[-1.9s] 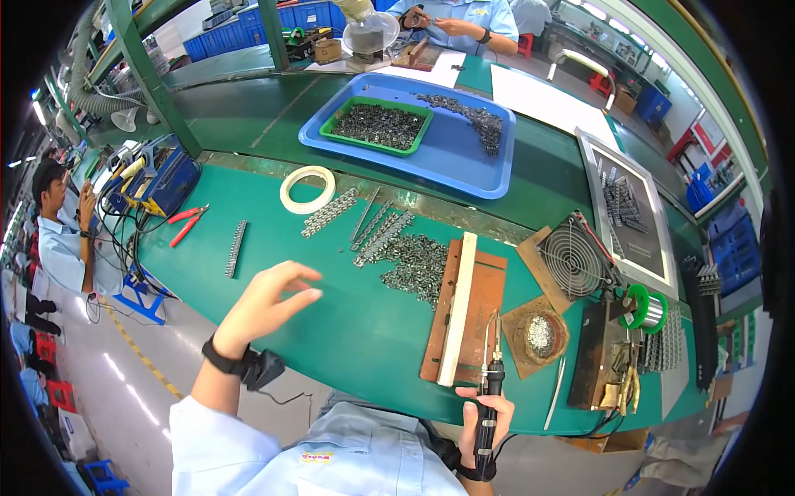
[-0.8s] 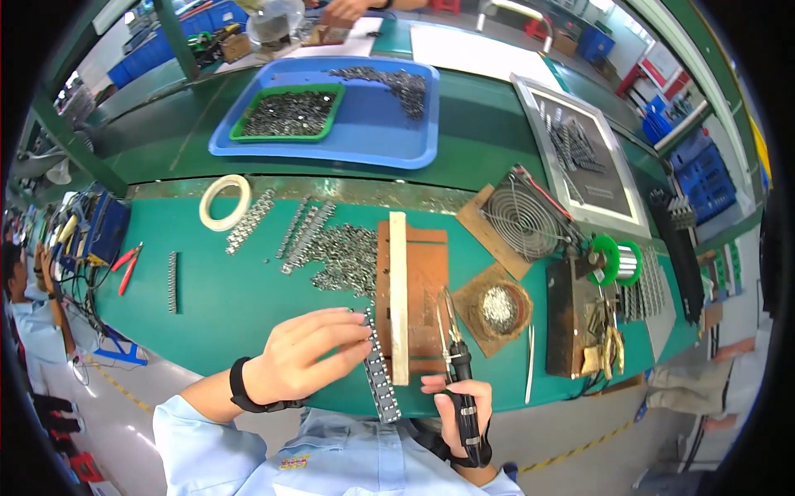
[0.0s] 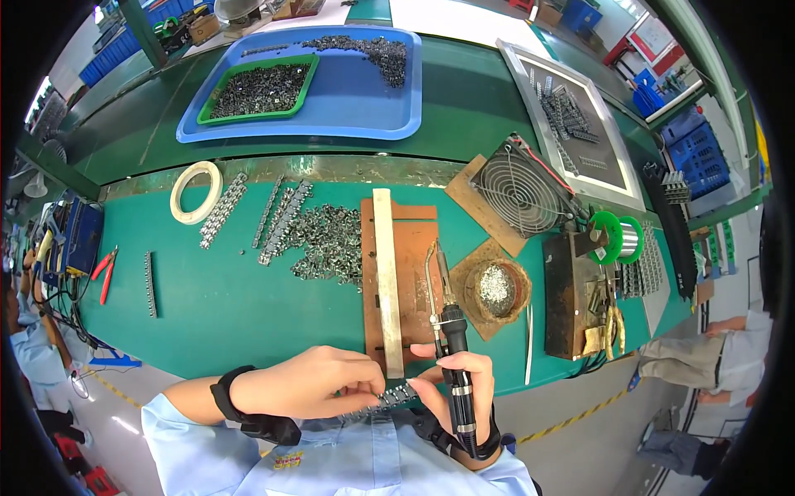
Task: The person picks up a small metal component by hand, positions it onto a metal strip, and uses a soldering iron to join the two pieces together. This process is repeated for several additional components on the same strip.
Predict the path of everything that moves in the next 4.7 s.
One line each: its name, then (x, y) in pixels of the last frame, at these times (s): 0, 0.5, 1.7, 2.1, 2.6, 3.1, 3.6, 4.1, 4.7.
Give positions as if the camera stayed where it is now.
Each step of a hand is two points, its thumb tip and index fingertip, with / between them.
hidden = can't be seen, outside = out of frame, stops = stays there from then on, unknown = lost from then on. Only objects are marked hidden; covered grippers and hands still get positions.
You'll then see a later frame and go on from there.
black soldering iron: (455, 342) (444, 334) (420, 347) (422, 344) (437, 349) (434, 347) (435, 347) (453, 345) (477, 343)
grey metal strip: (383, 401) (374, 321) (380, 322) stops
left hand: (369, 403)/(376, 388) (370, 330)/(362, 322) (376, 318)/(365, 318) (384, 295)/(373, 300) (383, 321)/(367, 331) (387, 335)/(371, 351) (386, 293)/(377, 312) (239, 253)/(235, 249) (306, 297)/(306, 291)
right hand: (415, 383)/(445, 359) (412, 364)/(435, 348) (390, 375)/(398, 365) (389, 373)/(404, 363) (400, 373)/(419, 366) (400, 373)/(419, 367) (403, 372)/(420, 367) (420, 374)/(442, 362) (454, 389)/(474, 363)

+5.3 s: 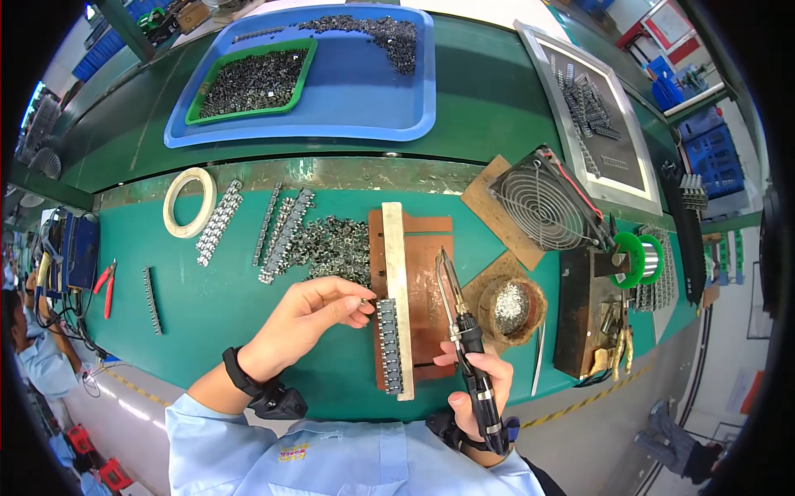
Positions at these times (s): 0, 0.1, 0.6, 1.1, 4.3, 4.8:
black soldering iron: (471, 345) (465, 337) (466, 334) (466, 344) (442, 380) (450, 382)
right hand: (446, 402)/(473, 355) (442, 396)/(468, 345) (443, 391)/(466, 343) (445, 406)/(469, 351) (434, 408)/(455, 379) (434, 412)/(464, 381)

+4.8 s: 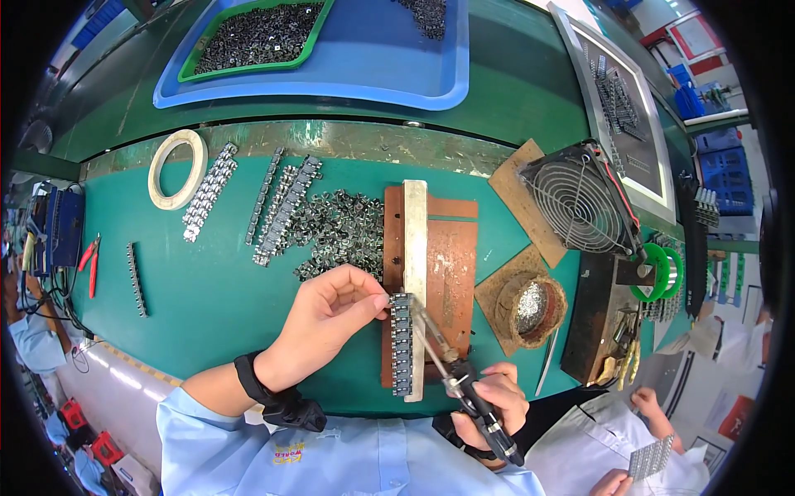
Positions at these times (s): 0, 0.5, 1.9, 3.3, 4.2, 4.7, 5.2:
black soldering iron: (462, 384) (484, 371) (475, 375) (473, 380) (457, 388) (461, 392) (455, 390)
right hand: (442, 415)/(478, 386) (457, 401)/(497, 380) (452, 405)/(492, 384) (451, 407)/(493, 385) (440, 415)/(477, 392) (444, 419)/(482, 396) (440, 419)/(475, 396)

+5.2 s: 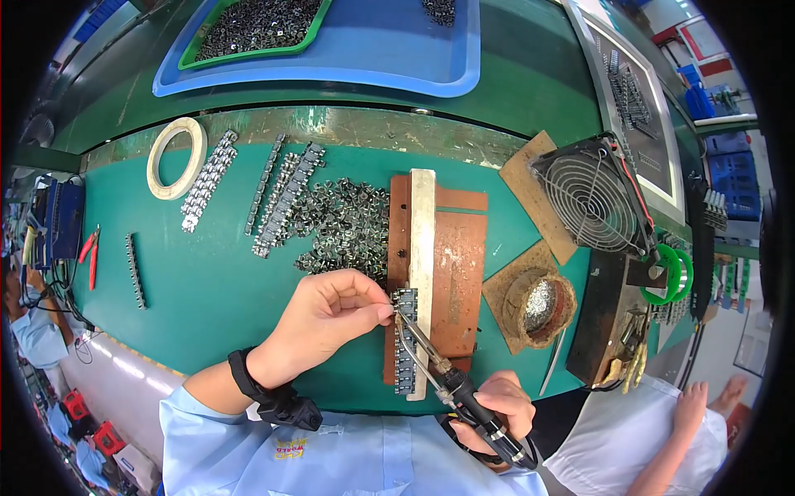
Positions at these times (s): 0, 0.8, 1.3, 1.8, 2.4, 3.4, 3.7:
black soldering iron: (458, 389) (507, 389) (487, 382) (486, 381) (485, 379) (489, 381) (478, 397)
right hand: (442, 418)/(479, 396) (482, 417)/(518, 399) (460, 405)/(495, 392) (461, 408)/(495, 392) (458, 406)/(493, 394) (468, 411)/(500, 392) (459, 426)/(500, 404)

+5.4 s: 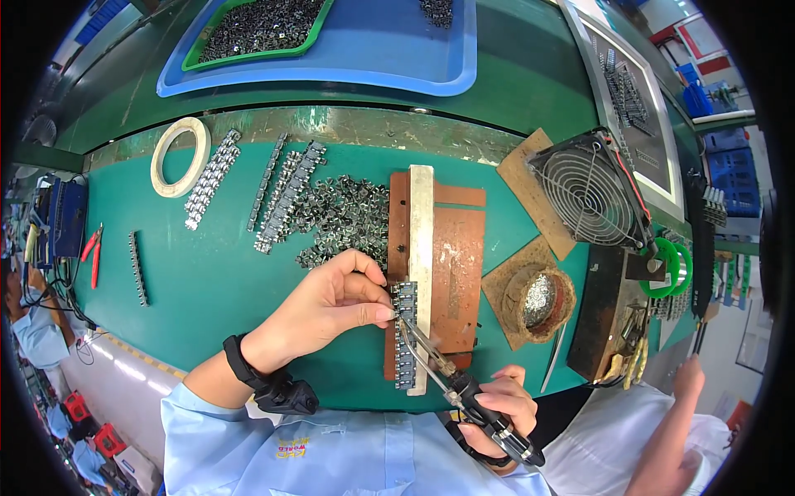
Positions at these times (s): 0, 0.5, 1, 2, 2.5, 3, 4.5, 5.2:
black soldering iron: (465, 393) (462, 393) (490, 391) (483, 376) (481, 377) (481, 377) (456, 397) (456, 397)
right hand: (453, 427)/(481, 396) (452, 424)/(478, 394) (467, 427)/(498, 395) (461, 407)/(493, 387) (462, 409)/(494, 386) (461, 411)/(494, 388) (445, 425)/(471, 402) (446, 427)/(471, 403)

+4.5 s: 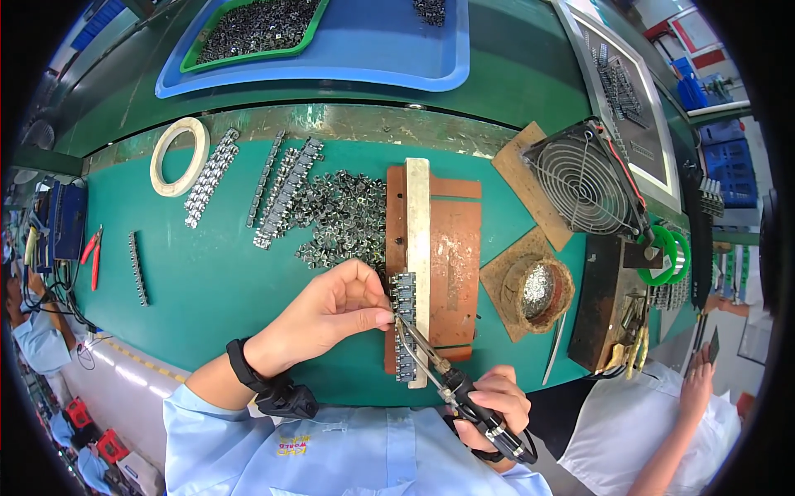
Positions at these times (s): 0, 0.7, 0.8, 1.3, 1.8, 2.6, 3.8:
black soldering iron: (457, 389) (457, 389) (462, 393) (458, 392) (518, 386) (487, 368) (486, 369)
right hand: (447, 419)/(472, 394) (448, 420)/(473, 394) (450, 425)/(476, 398) (447, 423)/(474, 396) (480, 423)/(518, 398) (466, 395)/(499, 374) (462, 397)/(498, 377)

